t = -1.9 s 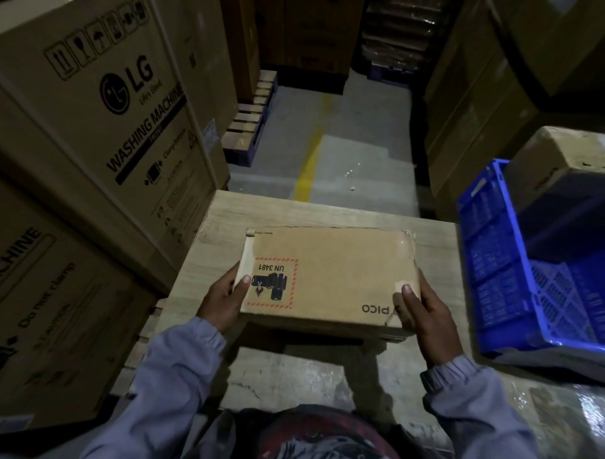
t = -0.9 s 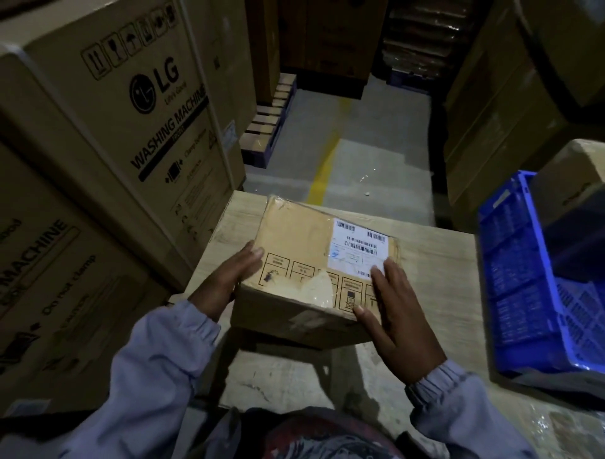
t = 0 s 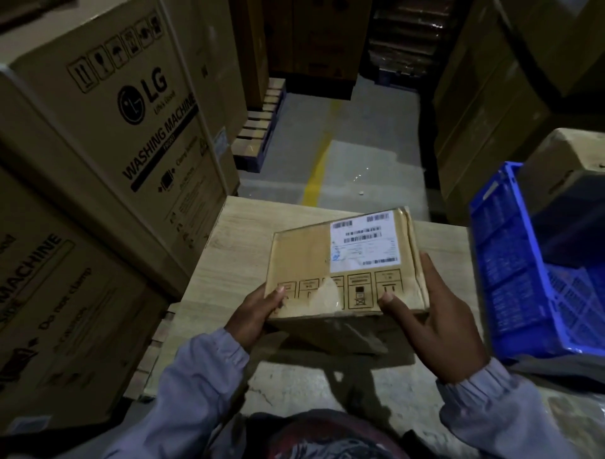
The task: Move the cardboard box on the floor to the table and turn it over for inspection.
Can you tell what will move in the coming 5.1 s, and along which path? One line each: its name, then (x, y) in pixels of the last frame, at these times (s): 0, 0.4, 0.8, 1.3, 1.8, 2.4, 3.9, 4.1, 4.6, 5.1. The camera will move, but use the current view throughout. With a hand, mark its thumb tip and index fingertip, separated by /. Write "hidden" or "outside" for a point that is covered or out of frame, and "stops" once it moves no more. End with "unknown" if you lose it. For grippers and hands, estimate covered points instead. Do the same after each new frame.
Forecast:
brown PICO cardboard box: (345, 276) (358, 281) (351, 281) (334, 288) (347, 292) (342, 309) (344, 314) stops
left hand: (288, 283)/(291, 284) (280, 285)/(281, 279) (285, 263)/(293, 256) (264, 277)/(272, 275) (279, 292)/(275, 275) (269, 303)/(277, 320) (317, 333)/(314, 305) (320, 316)/(315, 288) (318, 293)/(312, 262) (295, 271)/(269, 252)
right hand: (386, 293)/(403, 247) (346, 315)/(378, 254) (354, 325)/(369, 276) (380, 310)/(422, 284) (430, 293)/(422, 304) (410, 334)/(407, 341) (359, 343)/(372, 320) (356, 323)/(370, 293) (368, 297)/(381, 272) (394, 286)/(420, 273)

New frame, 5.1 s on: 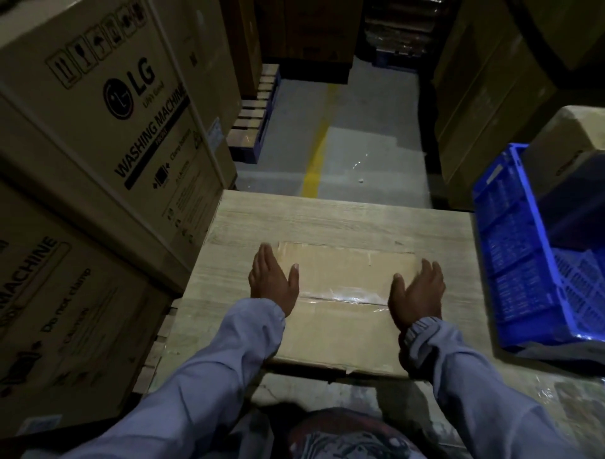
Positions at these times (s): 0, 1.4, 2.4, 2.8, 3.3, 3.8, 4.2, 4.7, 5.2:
brown PICO cardboard box: (342, 308) (355, 311) (350, 316) (351, 316) (350, 316) (354, 324) (347, 303) (343, 319) (341, 317)
left hand: (294, 266)/(267, 248) (278, 284)/(264, 292) (334, 328)/(339, 287) (341, 305)/(338, 266) (318, 267)/(306, 253) (280, 255)/(291, 284) (285, 264)/(281, 284) (288, 329)/(263, 315) (311, 343)/(307, 307)
right hand: (396, 278)/(422, 264) (436, 332)/(440, 332) (384, 316)/(392, 298) (372, 305)/(381, 272) (393, 272)/(407, 260) (431, 277)/(421, 300) (427, 303)/(427, 302) (411, 362)/(422, 347) (367, 348)/(378, 331)

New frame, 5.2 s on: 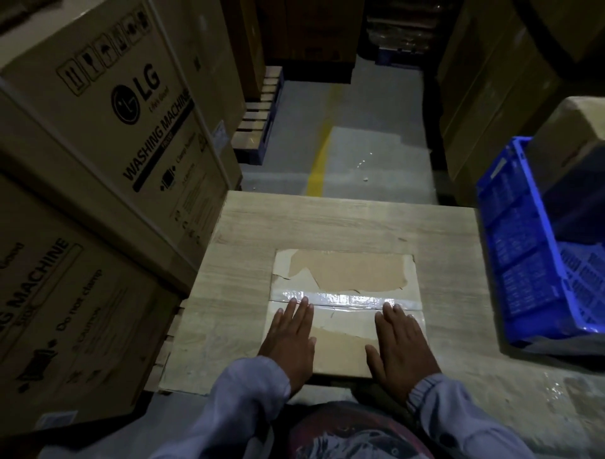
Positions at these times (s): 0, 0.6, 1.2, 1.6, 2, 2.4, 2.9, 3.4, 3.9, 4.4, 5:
brown PICO cardboard box: (344, 312) (344, 312) (345, 313) (346, 293) (354, 285) (345, 287) (354, 294) (353, 294) (358, 292) (359, 293) (366, 291)
left hand: (314, 337)/(310, 303) (308, 284)/(299, 255) (289, 296)/(271, 271) (293, 295)/(267, 275) (313, 336)/(297, 321) (263, 295)/(269, 301) (313, 296)/(315, 262) (327, 279)/(323, 248) (325, 270)/(314, 231) (304, 265)/(281, 225) (307, 279)/(290, 256)
right hand: (370, 342)/(381, 326) (370, 297)/(389, 276) (399, 315)/(401, 306) (393, 288)/(406, 251) (347, 299)/(330, 247) (360, 329)/(320, 294) (363, 311)/(353, 274) (380, 284)/(384, 248) (386, 281)/(397, 236) (431, 275)/(418, 255) (384, 287)/(385, 250)

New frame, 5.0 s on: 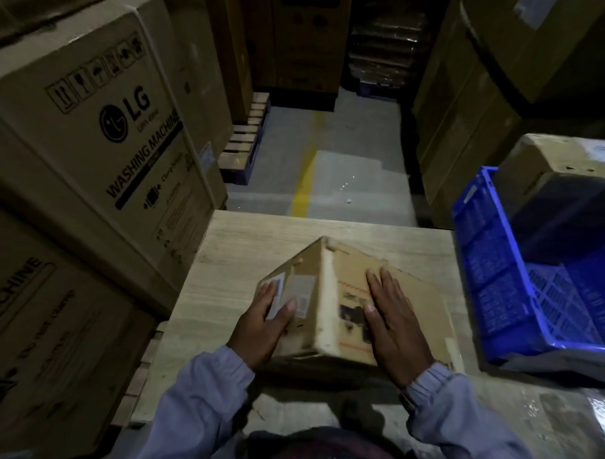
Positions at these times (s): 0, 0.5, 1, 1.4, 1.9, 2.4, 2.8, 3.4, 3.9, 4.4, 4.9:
brown PICO cardboard box: (352, 310) (320, 325) (319, 324) (321, 324) (324, 323) (334, 321) (354, 308) (318, 305) (322, 309) (326, 311) (328, 313)
left hand: (294, 298)/(277, 276) (265, 313)/(249, 283) (304, 334)/(296, 301) (308, 322)/(296, 278) (273, 308)/(246, 273) (272, 303)/(248, 269) (283, 298)/(269, 285) (270, 280)/(275, 261) (291, 297)/(255, 247) (311, 312)/(309, 273) (304, 292)/(284, 242)
right hand: (369, 306)/(370, 270) (367, 326)/(395, 289) (343, 338)/(352, 309) (347, 317)/(359, 288) (376, 320)/(406, 296) (411, 299)/(405, 289) (382, 275)/(386, 241) (367, 303)/(374, 277) (364, 316)/(378, 269) (341, 315)/(342, 282) (353, 298)/(368, 239)

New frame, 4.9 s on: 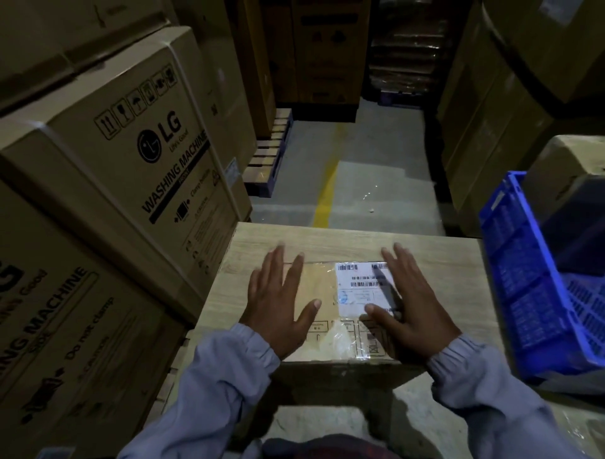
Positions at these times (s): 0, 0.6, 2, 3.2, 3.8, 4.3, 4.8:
brown PICO cardboard box: (342, 322) (346, 313) (357, 323) (343, 326) (350, 329) (345, 309) (339, 325)
left hand: (318, 300)/(299, 251) (313, 312)/(268, 264) (286, 319)/(283, 297) (323, 318)/(311, 273) (291, 286)/(295, 312) (258, 275)/(279, 293) (280, 342)/(267, 334)
right hand: (366, 307)/(382, 248) (401, 316)/(407, 273) (352, 377)/(343, 324) (360, 322)/(377, 278) (397, 298)/(428, 293) (405, 301)/(415, 291) (391, 355)/(406, 348)

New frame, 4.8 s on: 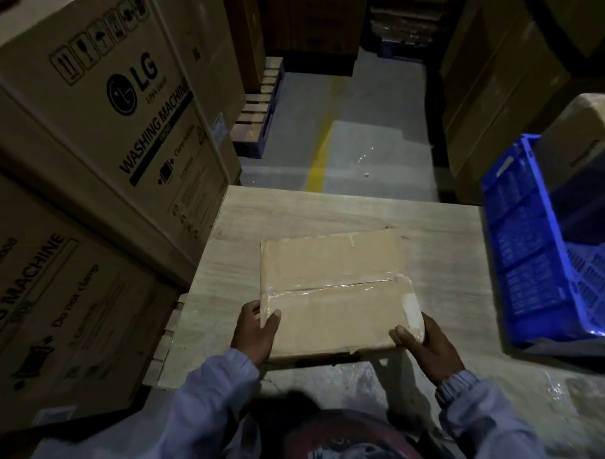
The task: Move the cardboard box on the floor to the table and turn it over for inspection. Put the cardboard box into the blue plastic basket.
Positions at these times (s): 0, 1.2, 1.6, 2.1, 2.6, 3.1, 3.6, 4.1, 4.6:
brown PICO cardboard box: (338, 296) (351, 341) (370, 354) (415, 411) outside outside outside outside outside
left hand: (278, 313)/(264, 304) (312, 300)/(294, 295) (322, 324)/(312, 315) (353, 387)/(345, 370) outside outside outside outside (601, 258)/(601, 236)
right hand: (393, 327)/(405, 318) (397, 340)/(398, 346) (416, 354)/(411, 343) (474, 444)/(474, 421) outside outside outside outside outside

